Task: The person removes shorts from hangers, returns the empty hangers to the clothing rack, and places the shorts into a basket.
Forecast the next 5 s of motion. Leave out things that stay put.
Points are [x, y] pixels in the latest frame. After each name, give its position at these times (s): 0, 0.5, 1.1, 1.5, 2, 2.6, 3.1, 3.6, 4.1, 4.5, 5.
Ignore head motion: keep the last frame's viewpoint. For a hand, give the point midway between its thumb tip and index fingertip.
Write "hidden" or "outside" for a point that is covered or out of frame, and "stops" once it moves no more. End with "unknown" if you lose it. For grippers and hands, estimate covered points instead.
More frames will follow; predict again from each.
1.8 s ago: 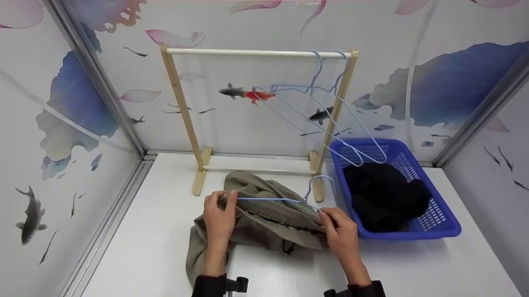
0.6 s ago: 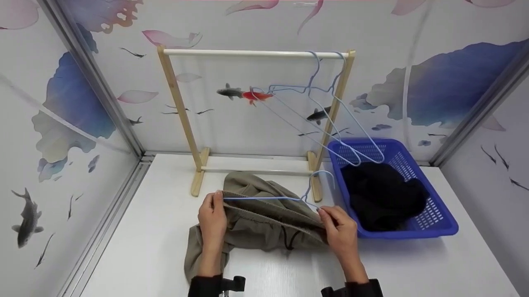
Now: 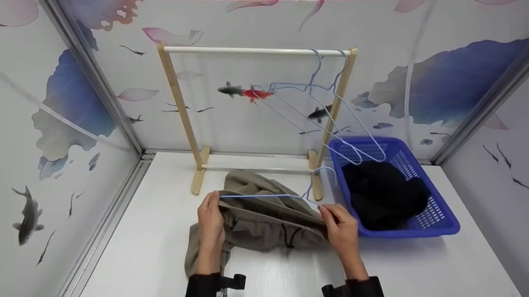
light blue wire hanger: [296, 199] [296, 198] [295, 198] [292, 196] [291, 200] [290, 197] [292, 194] [295, 193] [300, 191] [308, 189] [307, 184]
left hand: [225, 195] [223, 191] [225, 190] [230, 191] [235, 192] [233, 192] [235, 194] [242, 201] [263, 221] [284, 220] [286, 212]
right hand: [324, 209] [324, 208] [322, 208] [322, 204] [321, 199] [322, 193] [321, 196] [316, 193] [321, 186] [323, 181] [319, 178]

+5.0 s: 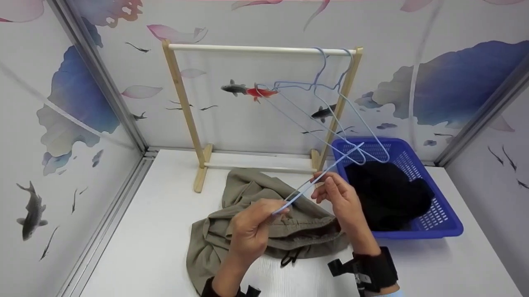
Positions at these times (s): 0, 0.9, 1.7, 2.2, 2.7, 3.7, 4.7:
light blue wire hanger: [311, 184] [307, 169] [307, 167] [311, 170] [307, 161] [299, 123] [300, 100]
left hand: [289, 212] [286, 192] [297, 204] [308, 218] [313, 217] [285, 209] [277, 205]
right hand: [323, 178] [317, 165] [309, 182] [315, 197] [318, 198] [326, 160] [329, 133]

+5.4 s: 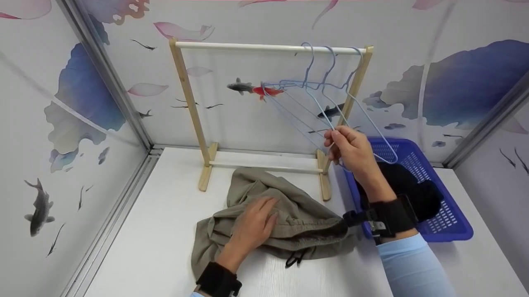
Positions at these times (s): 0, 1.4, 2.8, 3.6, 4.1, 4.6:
olive green shorts: [268, 224] [268, 224] [275, 223] [275, 220] [278, 218] [281, 218]
left hand: [282, 206] [275, 199] [272, 205] [269, 205] [266, 205] [263, 204]
right hand: [332, 137] [345, 161] [295, 219] [285, 222] [294, 216] [310, 213]

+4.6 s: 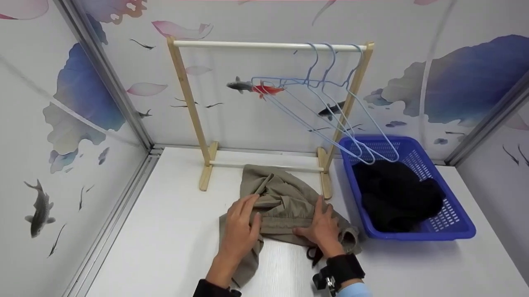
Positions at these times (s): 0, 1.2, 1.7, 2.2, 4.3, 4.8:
olive green shorts: [281, 218] [292, 215] [302, 213] [318, 212] hidden [434, 184]
left hand: [264, 203] [265, 207] [269, 208] [284, 211] [314, 214] [314, 214]
right hand: [311, 212] [324, 220] [334, 215] [348, 213] unknown

